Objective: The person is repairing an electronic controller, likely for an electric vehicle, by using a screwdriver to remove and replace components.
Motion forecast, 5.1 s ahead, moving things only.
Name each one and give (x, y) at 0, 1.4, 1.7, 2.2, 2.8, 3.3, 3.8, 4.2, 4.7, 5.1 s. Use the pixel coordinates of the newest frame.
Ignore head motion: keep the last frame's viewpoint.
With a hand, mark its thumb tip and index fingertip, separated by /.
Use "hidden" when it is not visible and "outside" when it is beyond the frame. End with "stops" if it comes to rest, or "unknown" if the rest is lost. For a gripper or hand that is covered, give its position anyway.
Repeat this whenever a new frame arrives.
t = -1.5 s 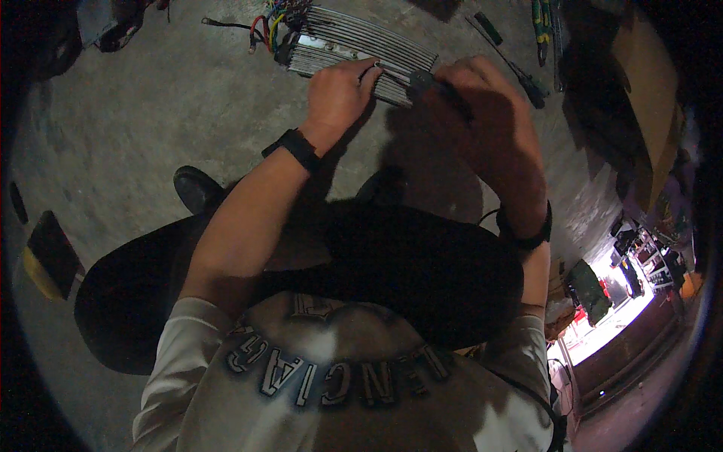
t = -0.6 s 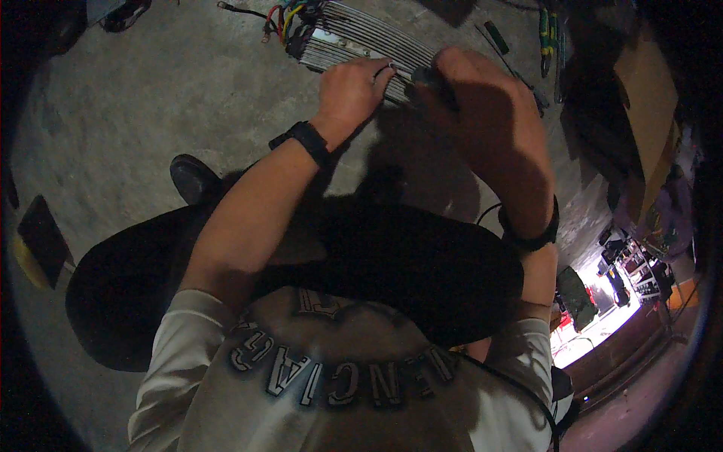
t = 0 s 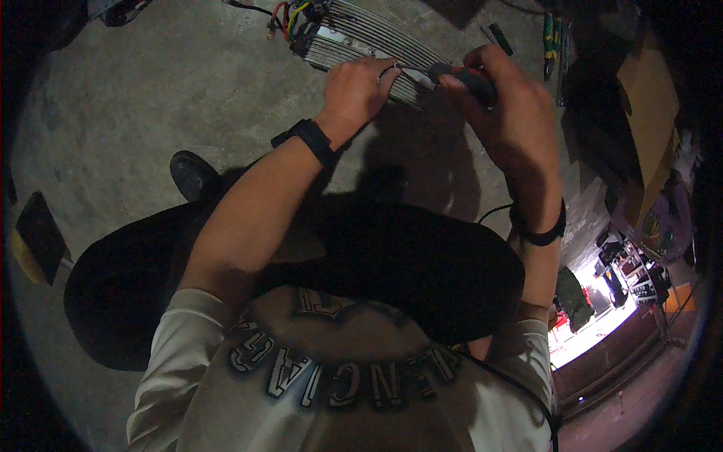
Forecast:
red and black screwdriver: (452, 77) (455, 82) (443, 77) (448, 79) (449, 85) (433, 86) (431, 85) (428, 85) (442, 74) (428, 77)
right hand: (449, 85)/(473, 66) (468, 93)/(481, 73) (461, 95)/(464, 69) (481, 109)/(468, 74) (469, 103)/(476, 78) (449, 86)/(475, 85) (465, 107)/(469, 78) (459, 89)/(478, 86) (482, 60)/(495, 79) (472, 84)/(481, 81)

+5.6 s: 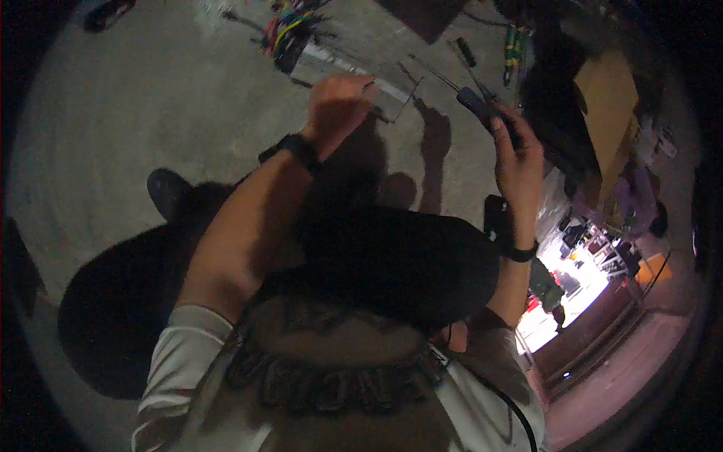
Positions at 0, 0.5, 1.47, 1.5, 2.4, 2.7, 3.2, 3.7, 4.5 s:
red and black screwdriver: (470, 101) (444, 108) (431, 100) stops
short green screwdriver: hidden (494, 100) (494, 100) (494, 100) (505, 93) (466, 111) (435, 102) (433, 100) (438, 103)
left hand: (377, 88)/(374, 79) (370, 87)/(366, 75) (349, 86)/(341, 75) (351, 86)/(341, 75) (361, 86)/(351, 74) (372, 88)/(363, 74) (378, 88)/(368, 75) stops
right hand: (489, 123)/(491, 111) (448, 124)/(456, 115) (470, 105)/(479, 100) (474, 105)/(484, 100) (504, 104)/(509, 96) (474, 116)/(476, 104) (440, 106)/(446, 92) (437, 104)/(444, 91) (446, 113)/(447, 108)

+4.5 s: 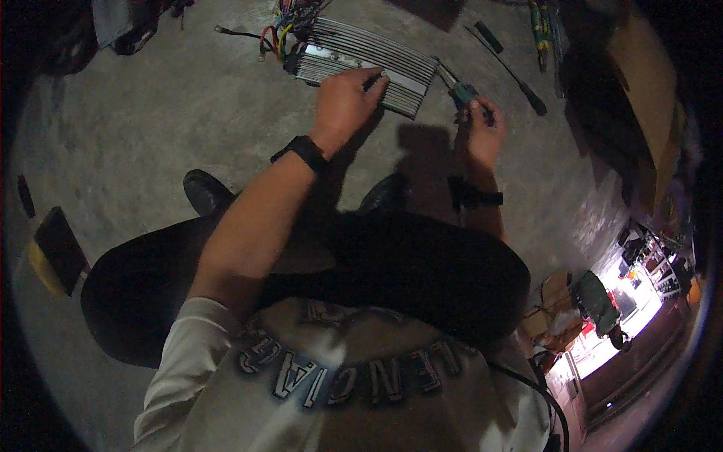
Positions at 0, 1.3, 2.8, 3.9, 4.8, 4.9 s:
short green screwdriver: (462, 90) (353, 72) (307, 80) (282, 166) (287, 168) (288, 167)
left hand: (387, 80)/(379, 69) (317, 102)/(319, 100) (331, 94)/(323, 110) (312, 148)/(318, 139) (312, 149)/(313, 145) (312, 150)/(314, 145)
right hand: (472, 101)/(474, 97) (379, 70)/(383, 56) (338, 101)/(355, 85) (314, 167)/(326, 150) stops

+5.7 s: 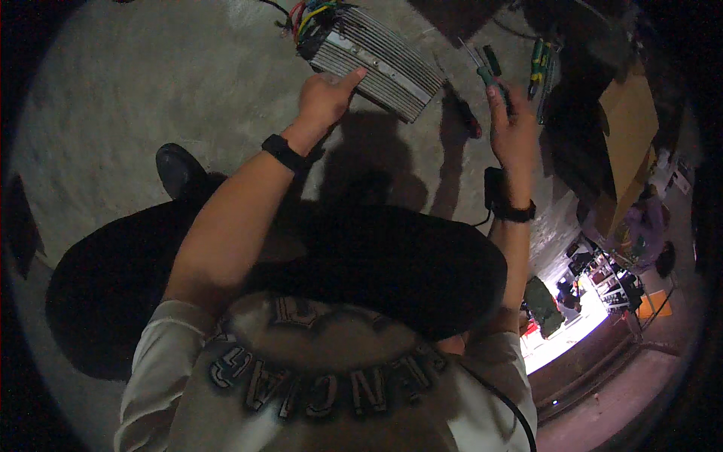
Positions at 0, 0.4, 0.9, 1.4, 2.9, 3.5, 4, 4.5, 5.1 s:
red and black screwdriver: (461, 107) (461, 107) (464, 109) (472, 115) (430, 73) (419, 64) (406, 78) (419, 78) (388, 63)
short green screwdriver: (487, 75) (475, 93) (465, 81) stops
left hand: (361, 70)/(346, 93) (347, 71)/(332, 92) (352, 71)/(338, 88) (360, 74)/(344, 95) (370, 79)/(351, 108) (377, 84)/(362, 96) (379, 88)/(364, 90) (383, 83)/(364, 93) (385, 84)/(364, 102)
right hand: (489, 89)/(496, 79) (474, 100)/(483, 92) (457, 115)/(468, 105) (471, 126)/(481, 110) (454, 80)/(462, 78) (449, 74)/(454, 75) (436, 120)/(442, 97) (448, 86)/(451, 103) (427, 98)/(426, 65)

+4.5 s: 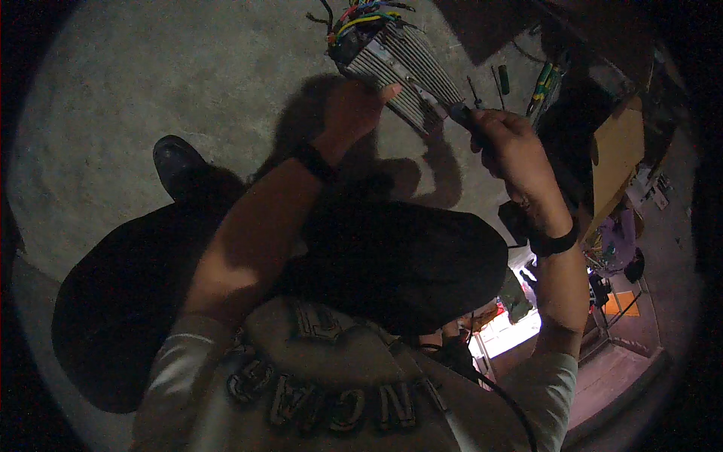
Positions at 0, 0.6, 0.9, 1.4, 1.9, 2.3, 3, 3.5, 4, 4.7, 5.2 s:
red and black screwdriver: (461, 114) (457, 115) (452, 112) (461, 117) (449, 116) (460, 112) (458, 110) (457, 116) (450, 109) (472, 118) (429, 107)
left hand: (402, 90)/(377, 94) (404, 92)/(376, 104) (403, 99)/(372, 99) (399, 92)/(378, 90) (404, 92)/(391, 90) (402, 91)/(398, 88) (395, 88)/(381, 86) (398, 94)/(385, 99) (386, 87)/(393, 86) (377, 87)/(373, 100) (385, 81)/(413, 84)
right hand: (475, 115)/(470, 126) (461, 131)/(465, 98) (462, 137)/(457, 110) (466, 127)/(469, 105) (466, 141)/(450, 116) (477, 137)/(467, 108) (466, 137)/(457, 104) (469, 131)/(462, 114) (464, 125)/(448, 102) (468, 128)/(473, 116) (409, 126)/(425, 103)

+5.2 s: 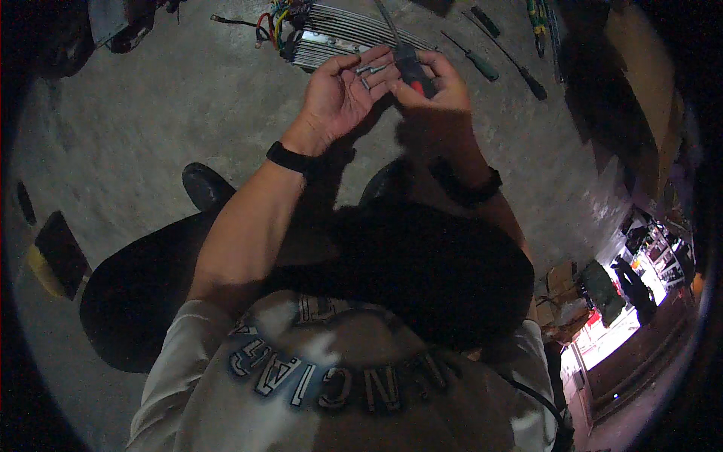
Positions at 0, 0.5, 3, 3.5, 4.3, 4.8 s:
red and black screwdriver: (407, 61) (411, 64) (423, 57) (406, 57) (396, 61) (429, 86)
small metal screws: (368, 75) (370, 73) (389, 68) (382, 66) (375, 73) (366, 59)
left hand: (353, 53)/(386, 48) (347, 61)/(386, 46) (383, 66)/(390, 73) (372, 65)/(379, 61) (370, 77)/(371, 67) (363, 68)/(359, 56)
right hand: (390, 84)/(406, 60) (389, 83)/(406, 61) (399, 66)/(409, 60) (385, 71)/(392, 59) (380, 77)/(388, 60) (426, 104)/(435, 82)

